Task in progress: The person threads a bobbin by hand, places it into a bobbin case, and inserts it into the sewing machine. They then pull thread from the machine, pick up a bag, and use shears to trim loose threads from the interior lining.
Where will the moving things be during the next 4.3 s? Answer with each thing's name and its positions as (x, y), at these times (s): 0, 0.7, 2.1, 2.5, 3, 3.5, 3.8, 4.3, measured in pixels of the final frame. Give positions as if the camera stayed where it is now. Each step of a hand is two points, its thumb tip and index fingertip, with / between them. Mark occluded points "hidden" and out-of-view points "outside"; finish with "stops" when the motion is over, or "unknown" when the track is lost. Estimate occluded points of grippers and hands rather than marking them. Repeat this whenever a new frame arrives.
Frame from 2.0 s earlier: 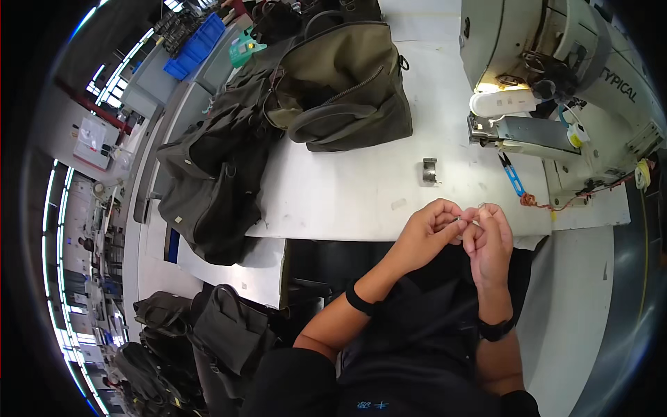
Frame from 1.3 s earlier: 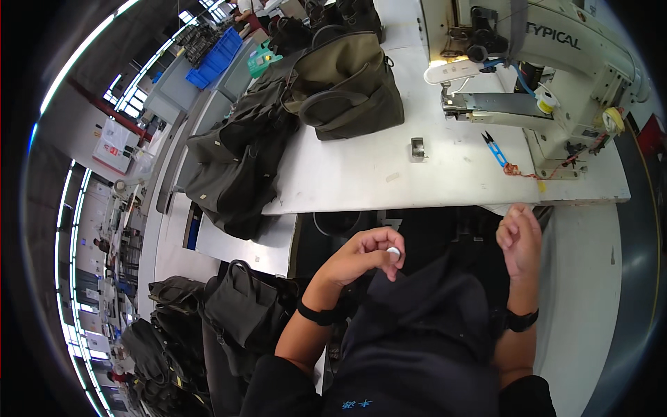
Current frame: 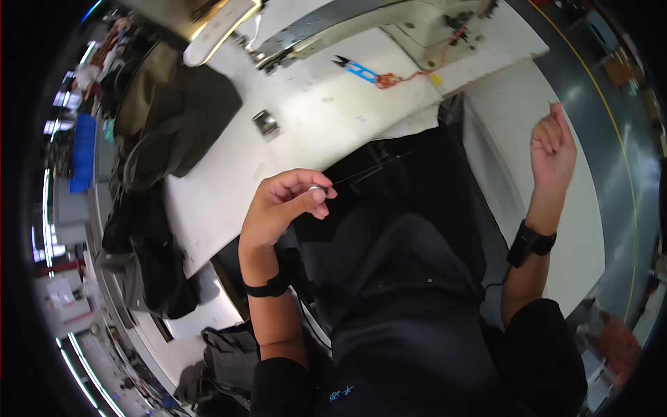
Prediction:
small silver bobbin: (316, 191) hidden hidden hidden (319, 119) stops
left hand: (322, 196)/(328, 188) (393, 197)/(392, 191) (400, 202)/(392, 229) (341, 202)/(346, 199) (268, 259)/(271, 260) (234, 213)/(236, 214) (237, 207)/(237, 209) (267, 214)/(258, 209)
right hand: (562, 111)/(557, 100) (472, 180)/(462, 182) (369, 186)/(365, 188) (356, 201)/(350, 199) (333, 248)/(323, 241) (418, 199)/(408, 198) (379, 159)/(374, 144) (328, 126)/(325, 111)

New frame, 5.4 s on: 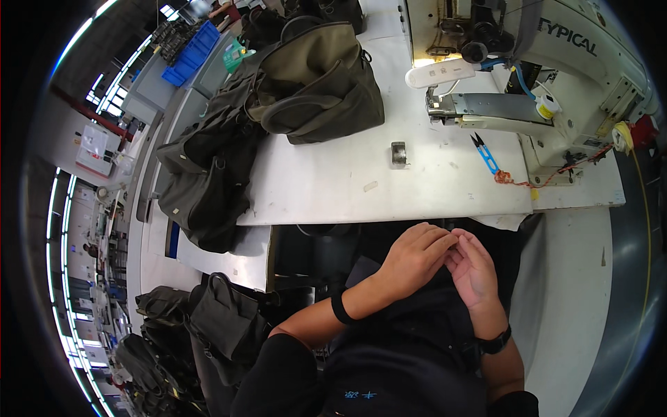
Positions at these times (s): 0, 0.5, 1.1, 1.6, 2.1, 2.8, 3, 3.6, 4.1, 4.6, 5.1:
left hand: (446, 253)/(454, 236) (453, 251)/(464, 228) (461, 264)/(482, 243) (424, 179)/(426, 172) (419, 179)/(423, 160) (430, 187)/(437, 171) (431, 187)/(437, 171) (432, 186)/(438, 169) (442, 184)/(446, 167) (442, 184)/(445, 167) unknown
right hand: (464, 239)/(454, 232) (466, 240)/(455, 232) (474, 253)/(464, 240) (529, 242)/(521, 231) (600, 169)/(596, 164) (561, 129)/(560, 126) (564, 135)/(563, 129) (569, 136)/(567, 127) (595, 158)/(593, 151) stops

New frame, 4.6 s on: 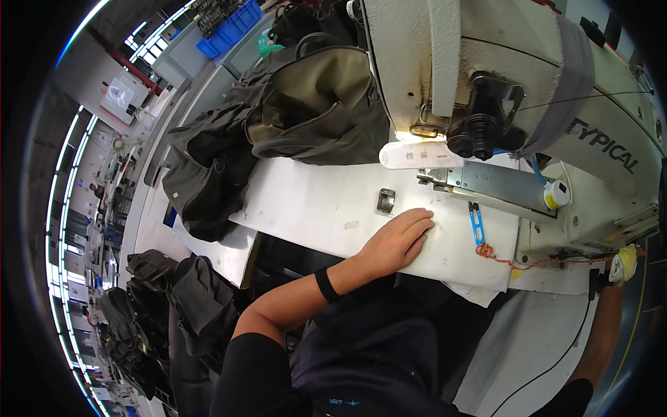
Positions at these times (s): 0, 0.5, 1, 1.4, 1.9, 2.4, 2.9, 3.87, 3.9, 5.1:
round metal bobbin case: hidden hidden hidden (410, 219) (415, 208) (434, 219) stops
right hand: (602, 245)/(602, 236) (602, 241)/(601, 232) (591, 215)/(588, 206) (584, 199)/(579, 186) (597, 188)/(594, 185) (588, 197)/(588, 194) (592, 194)/(588, 194) (591, 205)/(590, 219) (591, 197)/(590, 209) (593, 187)/(598, 197)

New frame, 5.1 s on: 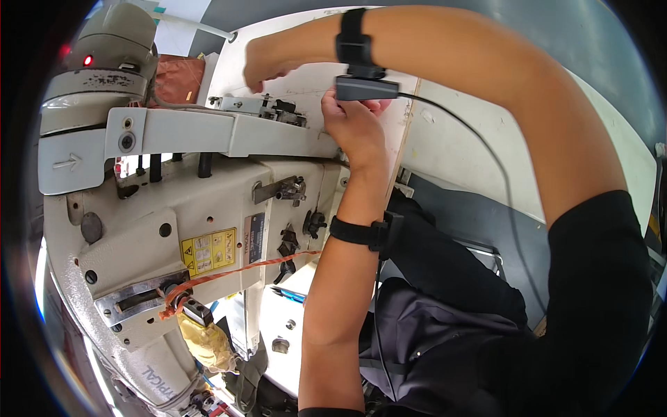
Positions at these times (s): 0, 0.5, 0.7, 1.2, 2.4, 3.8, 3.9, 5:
blue thread snips on orange cord: (290, 295) (290, 295) (290, 295) (290, 295) (328, 71) (304, 75) (306, 74) hidden
left hand: (343, 91)/(350, 85) (350, 89)/(358, 86) (349, 89)/(356, 86) (361, 63)/(366, 62) (304, 86)/(317, 78) (393, 147)/(408, 147) (407, 164)/(424, 165) (365, 365)/(373, 363)
right hand: (259, 93)/(268, 83) (292, 109)/(311, 103) (294, 114)/(316, 92) (421, 289)/(412, 287) (332, 80)/(339, 71) (292, 90)/(292, 79) (295, 89)/(296, 78) (295, 167)/(304, 159)

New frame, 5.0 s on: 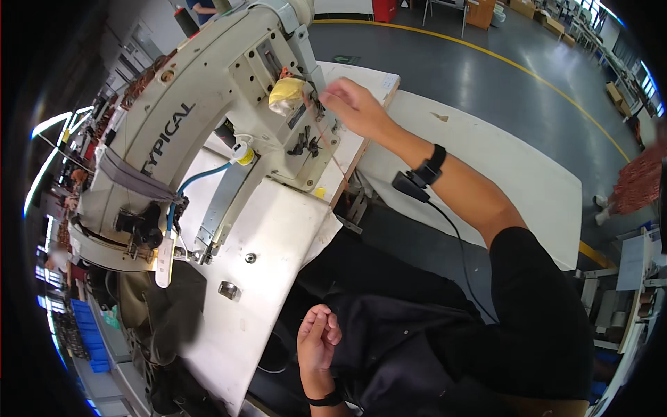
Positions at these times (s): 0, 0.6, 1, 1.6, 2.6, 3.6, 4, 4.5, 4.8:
left hand: (320, 311)/(328, 311) (308, 309)/(317, 308) (327, 294)/(335, 293) (338, 299)/(346, 297) (323, 309)/(329, 306) (330, 306)/(336, 304) (332, 307)/(338, 305) stops
right hand: (327, 100)/(328, 104) (336, 144)/(325, 146) (386, 191)/(378, 191) (389, 183)/(385, 189) (407, 213)/(403, 217) (414, 223)/(415, 227) (423, 224)/(419, 227) (459, 249)/(462, 247) (468, 255)/(468, 251)

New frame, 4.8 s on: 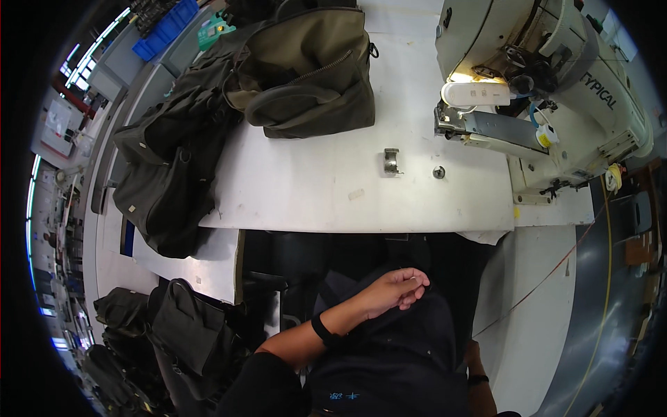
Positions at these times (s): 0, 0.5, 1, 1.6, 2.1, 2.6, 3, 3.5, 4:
small silver bobbin with dark thread: hidden hidden hidden hidden (441, 242) (466, 236) (474, 238) (484, 241) hidden
round metal bobbin case: (439, 172) (439, 172) (439, 172) (439, 172) (439, 172) (439, 172) (439, 172) (453, 217) (449, 259)
blue thread snips on orange cord: hidden hidden (505, 234) (499, 187) stops
left hand: (420, 279)/(426, 284) (417, 276)/(422, 283) (407, 275)/(414, 282) (425, 248)/(435, 242) (424, 242)/(435, 231) (439, 277)/(444, 273) (435, 196)/(432, 161) (455, 226)/(456, 212) (456, 268)/(445, 259)
right hand: (459, 346)/(461, 345) (472, 334)/(466, 333) (516, 254)/(508, 242) (437, 264)/(426, 244) (448, 246)/(440, 243) (476, 236)/(461, 237) (498, 247)/(488, 242) (486, 244)/(481, 235) (457, 262)/(454, 249)

